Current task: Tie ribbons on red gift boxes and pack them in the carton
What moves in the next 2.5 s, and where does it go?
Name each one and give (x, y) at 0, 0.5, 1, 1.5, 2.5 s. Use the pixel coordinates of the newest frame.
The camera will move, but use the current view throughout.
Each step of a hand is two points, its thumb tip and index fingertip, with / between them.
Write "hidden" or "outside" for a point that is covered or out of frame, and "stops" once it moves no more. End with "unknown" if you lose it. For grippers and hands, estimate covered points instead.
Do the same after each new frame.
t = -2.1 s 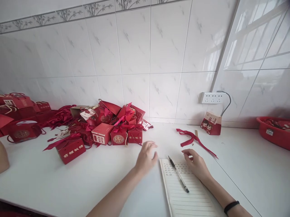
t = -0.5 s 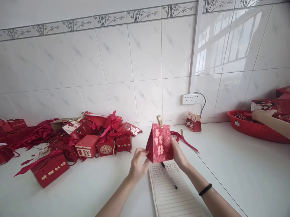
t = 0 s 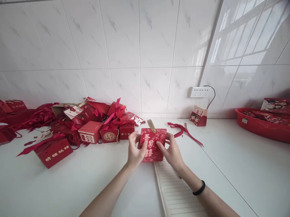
red patterned gift box with gold strap: (152, 145) (153, 141) (152, 168) (155, 168) (157, 168)
left hand: (145, 140)/(140, 134) (157, 153)/(162, 146) (156, 147)/(153, 141) (151, 150)/(160, 143) (151, 151)/(160, 140)
right hand: (157, 141)/(163, 134) (164, 139)/(161, 139) (158, 149)/(161, 151) stops

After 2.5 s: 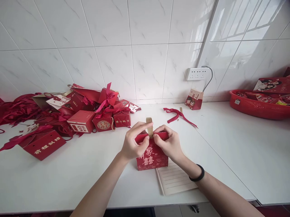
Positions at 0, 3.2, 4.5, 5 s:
left hand: (147, 135)/(155, 124) (101, 182)/(102, 170) (154, 143)/(156, 139) (154, 143)/(156, 139)
right hand: (155, 134)/(155, 136) (170, 128)/(176, 129) (162, 142)/(169, 144) (162, 142)/(169, 144)

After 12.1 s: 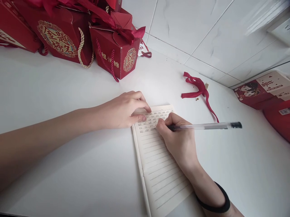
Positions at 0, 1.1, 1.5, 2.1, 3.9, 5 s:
clear pen with black grip: (203, 127) (217, 136) (82, 113) (78, 116) stops
red and white gift box with window and gold strap: outside outside outside outside (172, 37) hidden
small red gift box with ribbon bow and gold cord: (111, 5) (111, 5) (111, 5) outside hidden (183, 51)
left hand: (149, 118)/(149, 115) (133, 113)/(141, 112) (60, 76)/(75, 78) (67, 85)/(76, 91) (65, 79)/(74, 88) (164, 146)/(183, 114)
right hand: (161, 121)/(172, 132) (208, 104)/(201, 101) (112, 102)/(96, 91) outside (157, 71)/(170, 64) unknown

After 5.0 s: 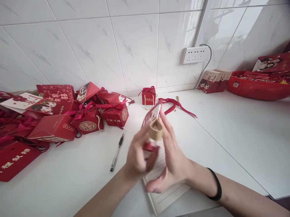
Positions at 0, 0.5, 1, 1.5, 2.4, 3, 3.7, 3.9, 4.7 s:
red and white gift box with window and gold strap: (152, 125) (191, 114) (160, 149) (162, 158) (162, 155) (163, 156) (164, 156) stops
left hand: (157, 149)/(153, 132) (142, 143)/(148, 141) (133, 116)/(140, 114) (174, 130)/(166, 119) (157, 137)/(170, 115) (158, 135)/(170, 114) (157, 132)/(169, 113) (158, 133)/(170, 112) (162, 134)/(161, 105)
right hand: (142, 180)/(153, 125) (203, 106)/(213, 95) (167, 129)/(166, 128) (167, 136)/(170, 136) (164, 135)/(167, 132) (166, 133)/(169, 133) (168, 132)/(168, 133) (169, 133)/(167, 133) (170, 134)/(167, 136)

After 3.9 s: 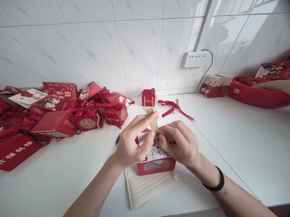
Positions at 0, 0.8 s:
left hand: (151, 132)/(162, 113) (155, 133)/(155, 106)

